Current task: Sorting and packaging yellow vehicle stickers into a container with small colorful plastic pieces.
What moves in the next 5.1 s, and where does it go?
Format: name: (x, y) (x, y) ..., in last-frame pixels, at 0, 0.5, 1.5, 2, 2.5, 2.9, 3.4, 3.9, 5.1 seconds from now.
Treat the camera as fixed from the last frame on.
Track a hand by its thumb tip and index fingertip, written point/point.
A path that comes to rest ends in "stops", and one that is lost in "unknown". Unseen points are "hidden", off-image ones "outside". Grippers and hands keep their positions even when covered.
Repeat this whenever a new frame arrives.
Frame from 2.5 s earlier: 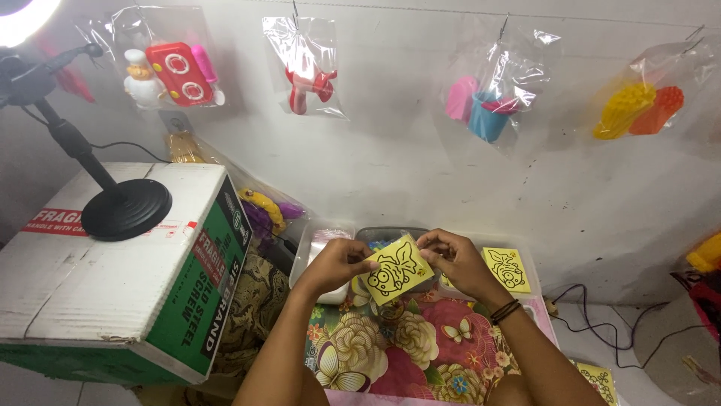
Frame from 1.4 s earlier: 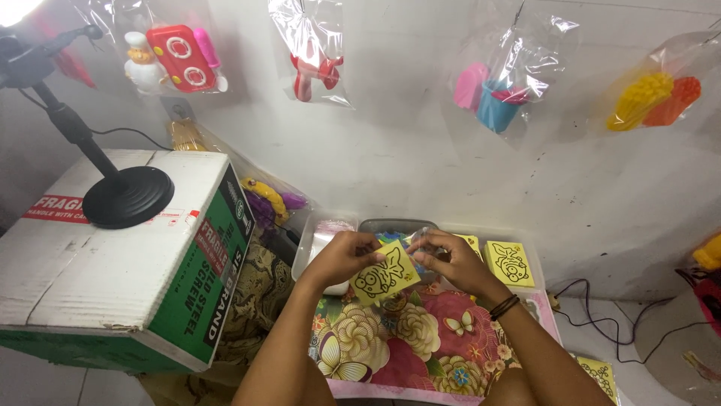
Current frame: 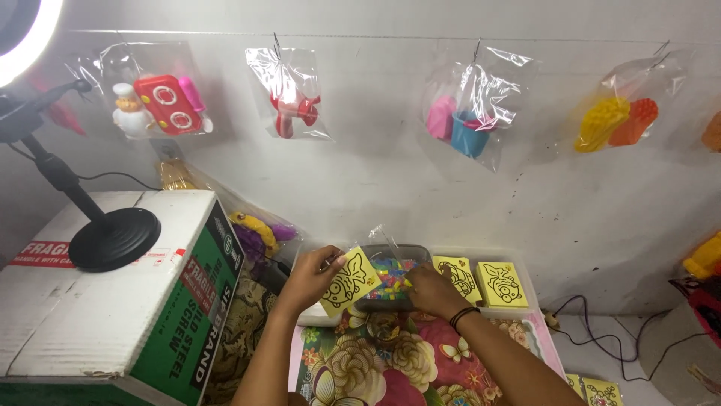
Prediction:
yellow fish sticker card in clear plastic bag: (348, 281) (349, 287) (373, 307) (384, 306) (380, 303) (383, 299) (386, 303) (386, 302) (381, 296)
strip of small colorful plastic pieces: hidden (420, 262) (398, 278) (387, 285) (388, 285) (388, 279) (383, 281) (378, 283) (366, 274)
left hand: (344, 261)/(346, 262) (342, 265)/(348, 267) (371, 282)/(373, 284) (381, 292)/(386, 274) (375, 291)/(384, 265) (374, 293)/(373, 283) (376, 296)/(374, 289) (374, 296)/(375, 285) (373, 287)/(373, 277)
right hand: (411, 291)/(408, 283) (419, 266)/(422, 247) (400, 281)/(410, 262) (397, 286)/(407, 283) (401, 290)/(398, 277) (403, 284)/(404, 276) (399, 285)/(399, 277) (397, 285)/(397, 280) (398, 276)/(398, 274)

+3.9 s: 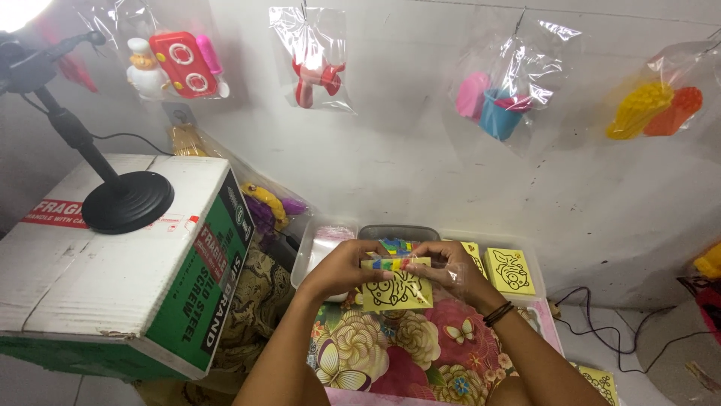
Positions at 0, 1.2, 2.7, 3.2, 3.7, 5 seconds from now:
yellow fish sticker card in clear plastic bag: (397, 285) (391, 279) (372, 247) stops
strip of small colorful plastic pieces: (390, 265) (377, 255) (352, 235) stops
left hand: (385, 279)/(386, 267) (384, 270)/(384, 260) (360, 244)/(359, 234) stops
right hand: (408, 268)/(409, 264) (409, 260)/(409, 257) (388, 306)/(396, 301) (399, 289)/(399, 286) (434, 290)/(435, 286) (429, 299)/(427, 299)

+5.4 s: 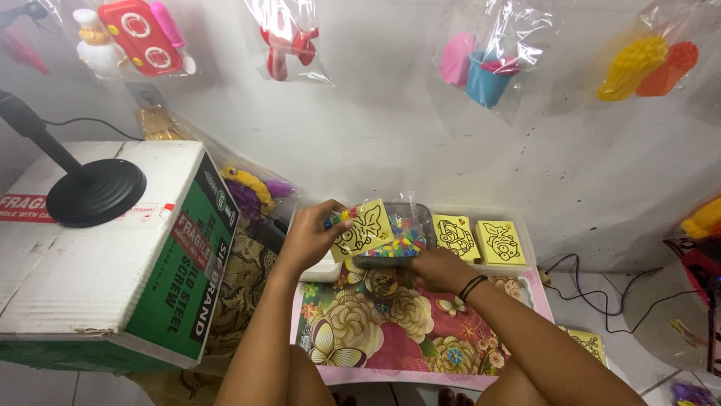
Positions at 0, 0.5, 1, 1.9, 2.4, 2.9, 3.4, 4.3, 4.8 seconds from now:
right hand: (421, 280)/(422, 278) (424, 291)/(420, 287) (425, 286)/(427, 289) (410, 283)/(411, 283) (422, 298)/(418, 289) (425, 292)/(431, 287) (417, 291)/(425, 290) (420, 290)/(420, 289) (428, 293)/(428, 291)

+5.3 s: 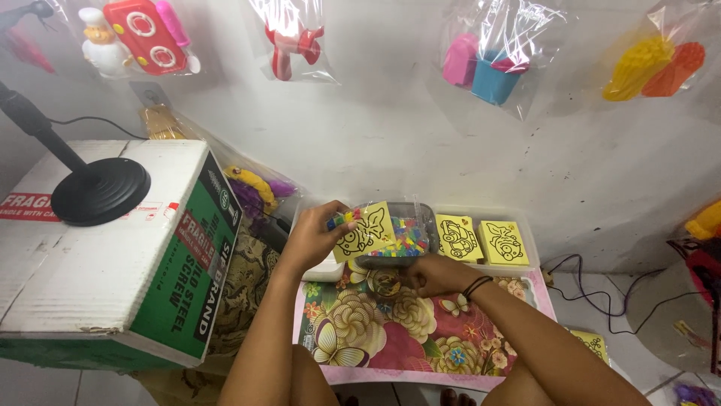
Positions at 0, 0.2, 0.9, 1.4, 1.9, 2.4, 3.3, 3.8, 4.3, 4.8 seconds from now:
yellow fish sticker card in clear plastic bag: (364, 231) (364, 232) (366, 234) (372, 251) (388, 262) (384, 258) (393, 245) (403, 248) (397, 238) (396, 235)
strip of small colorful plastic pieces: (345, 219) (344, 219) (347, 220) (351, 231) (369, 241) (365, 235) (379, 222) (385, 228) (376, 218) (375, 216)
left hand: (352, 227)/(351, 218) (353, 227)/(350, 218) (355, 230)/(353, 219) (360, 238)/(358, 231) (376, 250)/(374, 242) (376, 242)/(375, 227) (386, 235)/(380, 233) (395, 240)/(386, 238) (392, 235)/(383, 229) (393, 233)/(382, 225)
right hand: (422, 295)/(421, 291) (424, 291)/(425, 288) (440, 241)/(435, 238) (441, 242)/(438, 237) (417, 259)/(419, 255) (422, 257)/(424, 248) (417, 249)/(420, 247) (419, 252)/(423, 247) (436, 227)/(434, 221) (447, 225)/(439, 230)

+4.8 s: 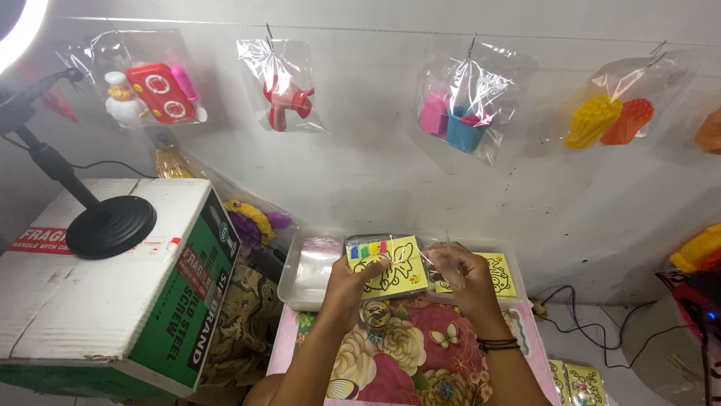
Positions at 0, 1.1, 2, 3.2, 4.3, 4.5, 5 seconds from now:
yellow fish sticker card in clear plastic bag: (388, 267) (389, 274) (389, 274) (406, 279) (402, 275) (410, 268) (405, 263)
strip of small colorful plastic pieces: (368, 249) (370, 256) (369, 256) (386, 295) (383, 291) (390, 282) (390, 277)
left hand: (385, 266)/(376, 257) (387, 271)/(379, 261) (383, 270)/(376, 262) (394, 294)/(391, 264) (400, 286)/(380, 255) (390, 288)/(390, 273) (390, 287)/(392, 273)
right hand: (433, 259)/(426, 263) (445, 247)/(412, 261) (455, 243)/(404, 264) (430, 268)/(453, 227) (419, 275)/(443, 227) (428, 270)/(450, 228) (428, 274)/(438, 234)

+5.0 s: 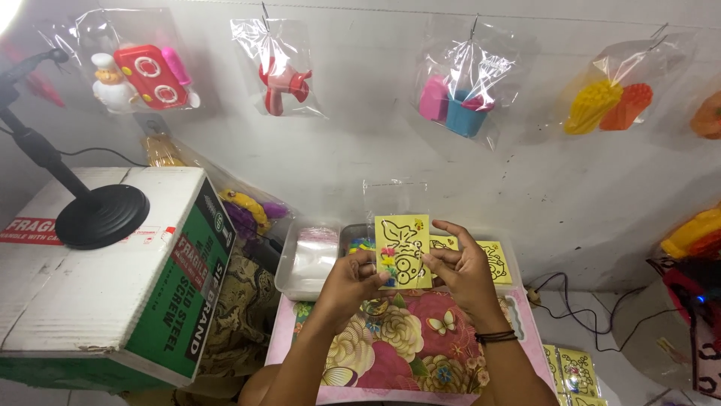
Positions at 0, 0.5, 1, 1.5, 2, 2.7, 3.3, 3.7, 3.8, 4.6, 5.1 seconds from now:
yellow fish sticker card in clear plastic bag: (402, 251) (402, 253) (400, 253) (395, 270) (396, 274) (391, 272) (396, 283) (393, 281) stops
strip of small colorful plastic pieces: (388, 266) (387, 268) (386, 269) (379, 285) (380, 289) (376, 284) (382, 300) (380, 295) (379, 293) (381, 286) (384, 292)
left hand: (387, 276)/(389, 263) (386, 274)/(389, 260) (383, 270)/(383, 255) (371, 258)/(372, 251) (370, 251)/(364, 223) (369, 255)/(366, 254) (366, 249)/(369, 258) (371, 256)/(368, 265) (370, 255)/(366, 263) (370, 259)/(370, 267) (355, 243)/(363, 260)
right hand: (425, 262)/(436, 223) (424, 260)/(433, 229) (429, 258)/(435, 226) (421, 262)/(436, 212) (423, 263)/(422, 225) (418, 258)/(415, 257) (419, 255)/(418, 259) stops

